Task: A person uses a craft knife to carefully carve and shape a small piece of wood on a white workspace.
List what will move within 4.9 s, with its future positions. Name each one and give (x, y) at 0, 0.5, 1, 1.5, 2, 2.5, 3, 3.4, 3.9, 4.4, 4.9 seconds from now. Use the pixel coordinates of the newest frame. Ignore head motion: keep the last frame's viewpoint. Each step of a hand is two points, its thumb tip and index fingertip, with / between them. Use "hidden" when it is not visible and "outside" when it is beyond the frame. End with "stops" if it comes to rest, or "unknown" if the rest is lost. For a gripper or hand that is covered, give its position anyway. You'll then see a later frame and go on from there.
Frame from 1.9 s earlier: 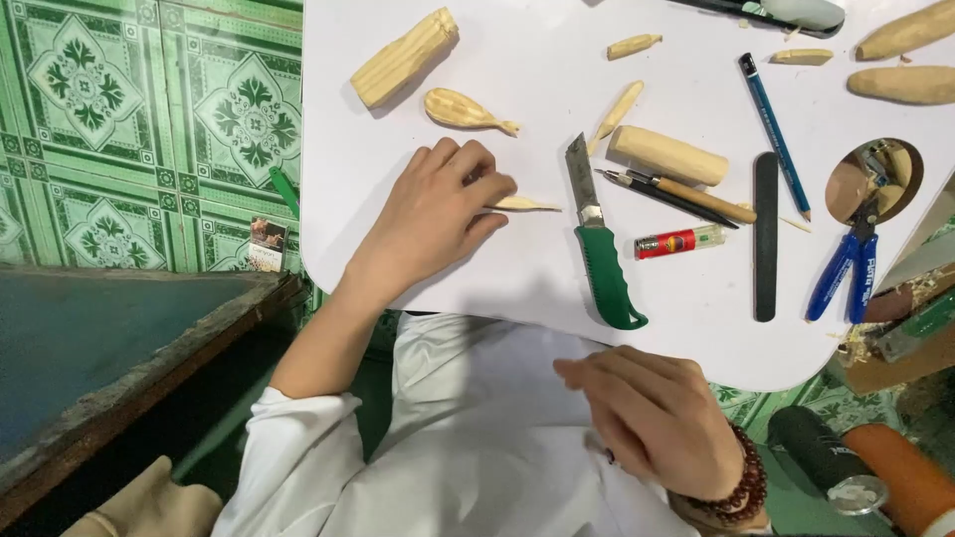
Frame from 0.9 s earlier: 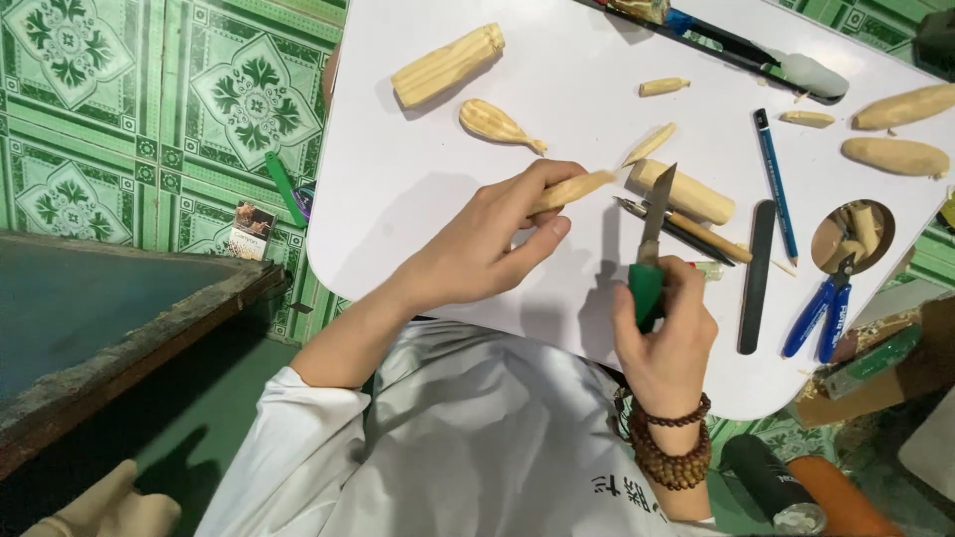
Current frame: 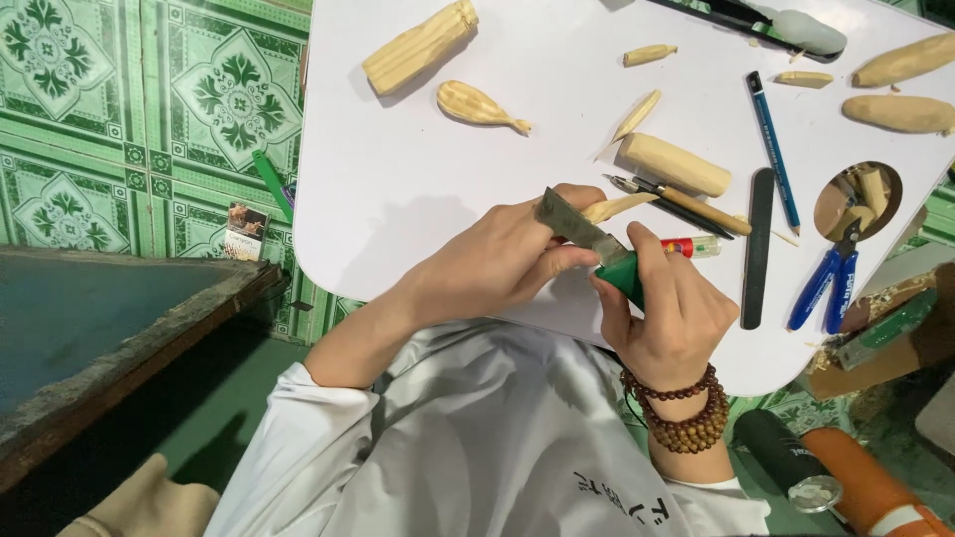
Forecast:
green-handled craft knife: (613, 257) (610, 252) (615, 248) (616, 245) (625, 240) (620, 262) (644, 251) (796, 239) (629, 281) (642, 272) (633, 275)
slender tapered wood carving: (609, 209) (603, 205) (609, 200) (604, 197) (597, 203) (602, 204) (589, 231) (591, 237) (613, 206) (627, 225) (620, 223)
left hand: (591, 249)/(601, 213) (590, 246)/(602, 204) (588, 247)/(601, 213) (593, 237)/(603, 214) (607, 232)/(596, 222) (575, 231)/(609, 201) (598, 250)/(559, 256) (586, 249)/(594, 259) (576, 254)/(621, 198) (604, 263)/(600, 239) (591, 251)/(627, 218)
right hand: (593, 273)/(630, 222) (599, 272)/(623, 220) (601, 270)/(629, 218) (599, 266)/(630, 216) (602, 256)/(642, 214) (611, 276)/(636, 239) (629, 275)/(673, 227) (756, 265)/(819, 217) (615, 295)/(641, 263) (625, 288)/(659, 249) (623, 292)/(651, 255)

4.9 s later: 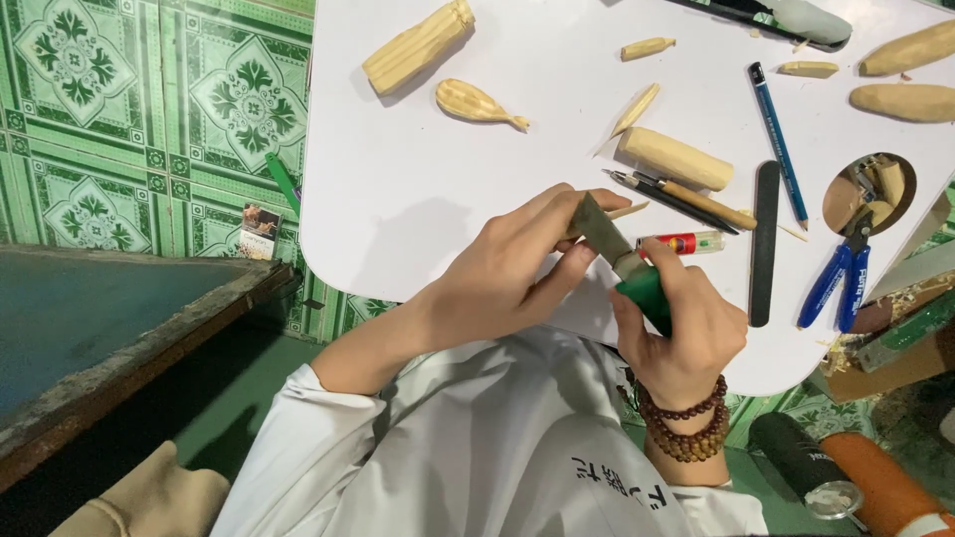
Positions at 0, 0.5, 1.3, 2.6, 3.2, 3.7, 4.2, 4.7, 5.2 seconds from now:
green-handled craft knife: (631, 268) (724, 254) (753, 240) (749, 302) (748, 328) (724, 297) (625, 267) (615, 267) (628, 262)
slender tapered wood carving: (613, 215) (596, 234) (616, 241) (603, 255) (602, 253) (604, 231) (624, 218) (625, 221) (627, 227)
left hand: (584, 242)/(622, 210) (590, 251)/(622, 221) (594, 248)/(649, 222) (619, 285)/(619, 238) (602, 263)/(625, 233) (617, 262)/(627, 220) (581, 232)/(633, 190) (604, 262)/(643, 195) (599, 250)/(636, 227)
right hand: (622, 285)/(650, 249) (698, 278)/(742, 236) (657, 247)/(662, 234) (656, 271)/(664, 266) (647, 295)/(654, 299) (634, 280)/(638, 276) (606, 282)/(633, 231) (605, 284)/(624, 234) (613, 277)/(642, 232)

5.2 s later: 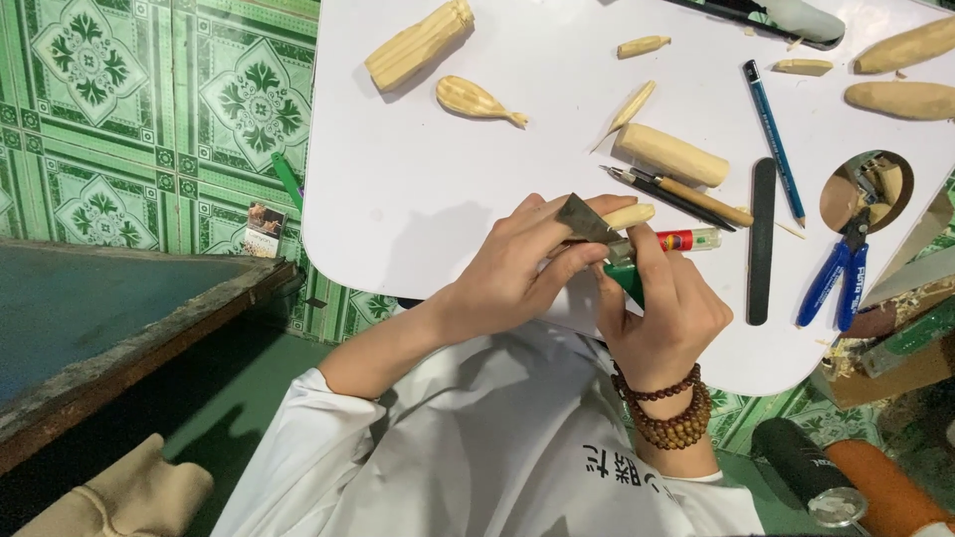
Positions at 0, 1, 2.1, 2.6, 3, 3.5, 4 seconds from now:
green-handled craft knife: (621, 255) (740, 229) (640, 250) (641, 247) (650, 249) (648, 238) (640, 238)
slender tapered wood carving: (619, 219) (640, 235) (655, 206) (650, 200) (646, 215) (642, 201) (643, 197)
left hand: (591, 241)/(629, 220) (605, 247)/(626, 239) (624, 239)/(633, 199) (619, 239)/(648, 191) (625, 245)/(610, 219) (624, 228)/(618, 202) (618, 225)/(643, 192)
right hand: (607, 270)/(635, 227) (667, 226)/(659, 227) (626, 274)/(679, 224) (627, 274)/(671, 213) (629, 273)/(684, 220) (627, 261)/(682, 208) (619, 265)/(667, 206)

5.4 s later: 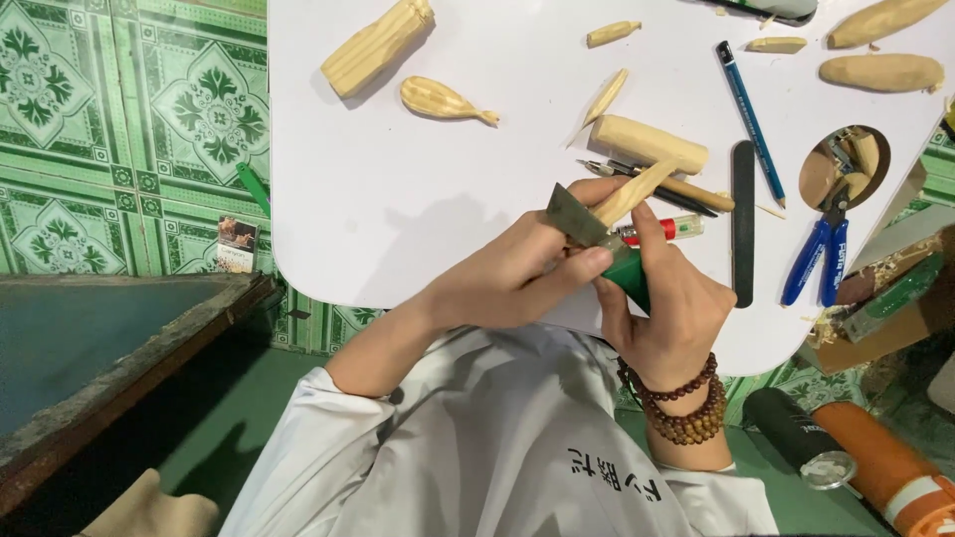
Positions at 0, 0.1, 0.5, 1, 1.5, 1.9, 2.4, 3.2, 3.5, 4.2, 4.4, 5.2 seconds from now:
green-handled craft knife: (615, 251) (616, 252) (629, 247) (656, 250) (622, 256) (644, 247) (669, 253) (617, 264) (624, 251) (620, 244) (654, 236) (646, 247)
slender tapered wood carving: (625, 198) (629, 200) (628, 209) (613, 200) (624, 208) (639, 200) (629, 216) (630, 218) (627, 210) (625, 203) (618, 219) (642, 212)
left hand: (607, 253)/(642, 197) (604, 254)/(626, 189) (623, 252)/(616, 257) (583, 226)/(625, 185) (615, 255)/(627, 213) (585, 233)/(627, 194) (587, 220)/(643, 206) (606, 260)/(643, 201) (613, 240)/(640, 210) (618, 245)/(629, 202) (609, 236)/(635, 230) (612, 240)/(629, 259)
right hand: (605, 274)/(642, 214) (607, 276)/(645, 216) (613, 277)/(668, 216) (639, 278)/(682, 214) (604, 275)/(650, 208) (627, 271)/(667, 199) (650, 279)/(695, 208) (609, 280)/(640, 223) (608, 274)/(650, 210) (606, 266)/(649, 203) (632, 257)/(683, 190) (628, 270)/(663, 199)

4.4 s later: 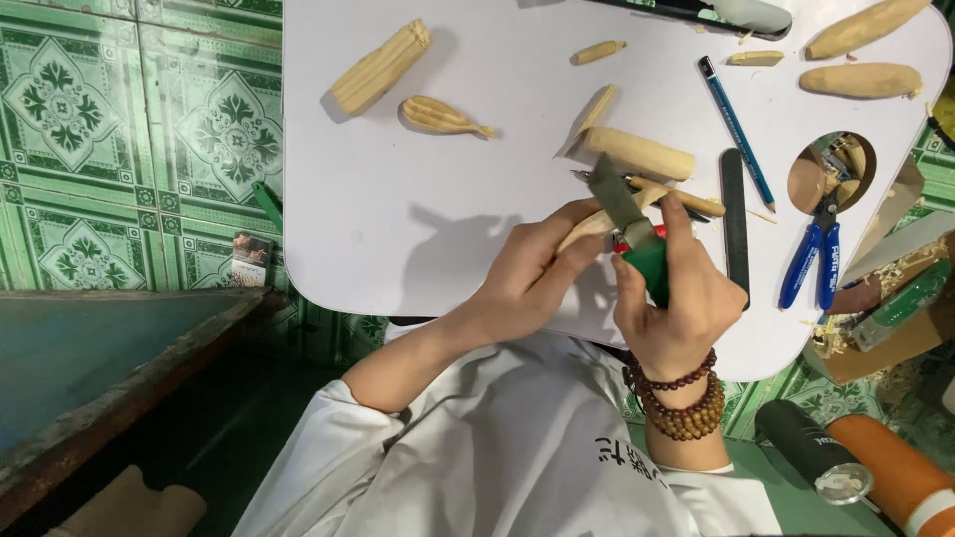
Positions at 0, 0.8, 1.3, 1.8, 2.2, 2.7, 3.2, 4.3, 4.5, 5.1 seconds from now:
green-handled craft knife: (639, 237) (632, 248) (621, 260) (611, 258) (619, 244) (639, 245) (607, 253) (599, 258) (597, 259) (752, 256)
slender tapered wood carving: (603, 221) (622, 212) (605, 234) (602, 224) (593, 228) (589, 214) (601, 211) (601, 215) (606, 223) (614, 256)
left hand: (594, 236)/(619, 231) (595, 238)/(613, 257) (605, 245)/(627, 219) (598, 257)/(613, 211) (606, 243)/(615, 232) (577, 230)/(616, 184) (593, 245)/(621, 188) (615, 257)/(628, 186) (607, 255)/(632, 194) (603, 275)/(618, 246)
right hand: (619, 257)/(664, 193) (616, 270)/(647, 203) (605, 279)/(636, 212) (599, 280)/(625, 218) (604, 268)/(636, 206) (621, 268)/(644, 212) (592, 275)/(620, 223) (589, 286)/(615, 222) (588, 287)/(618, 224) (669, 257)/(682, 233)

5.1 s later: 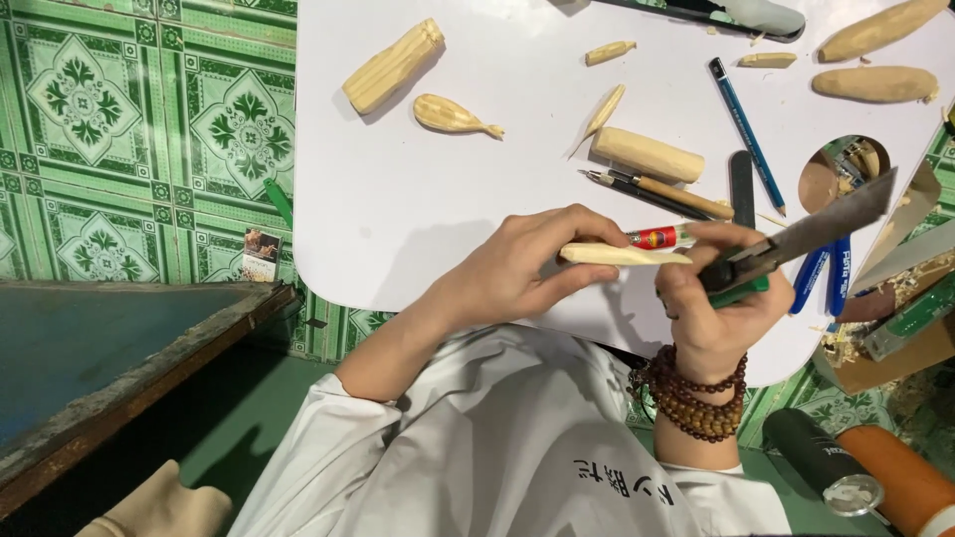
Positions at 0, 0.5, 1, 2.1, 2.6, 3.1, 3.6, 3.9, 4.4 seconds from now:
green-handled craft knife: (761, 257) (673, 261) (611, 262) (609, 258) (612, 259) (612, 258) (612, 259) (620, 254) (701, 242)
slender tapered wood carving: (621, 255) (591, 206) (598, 210) (609, 212) (609, 214) (609, 215) (607, 222) (605, 227) (603, 244)
left hand: (609, 273)/(625, 244) (586, 227)/(614, 196) (575, 232)/(608, 178) (586, 254)/(613, 232) (585, 252)/(608, 204) (605, 250)/(624, 177) (598, 253)/(619, 192) (601, 243)/(611, 224) (607, 260)/(617, 218)
right hand: (676, 257)/(690, 233) (641, 309)/(628, 255) (602, 290)/(623, 243) (600, 283)/(628, 235) (601, 287)/(627, 234) (596, 290)/(624, 236) (595, 288)/(625, 234) (599, 284)/(634, 228) (651, 269)/(664, 226)

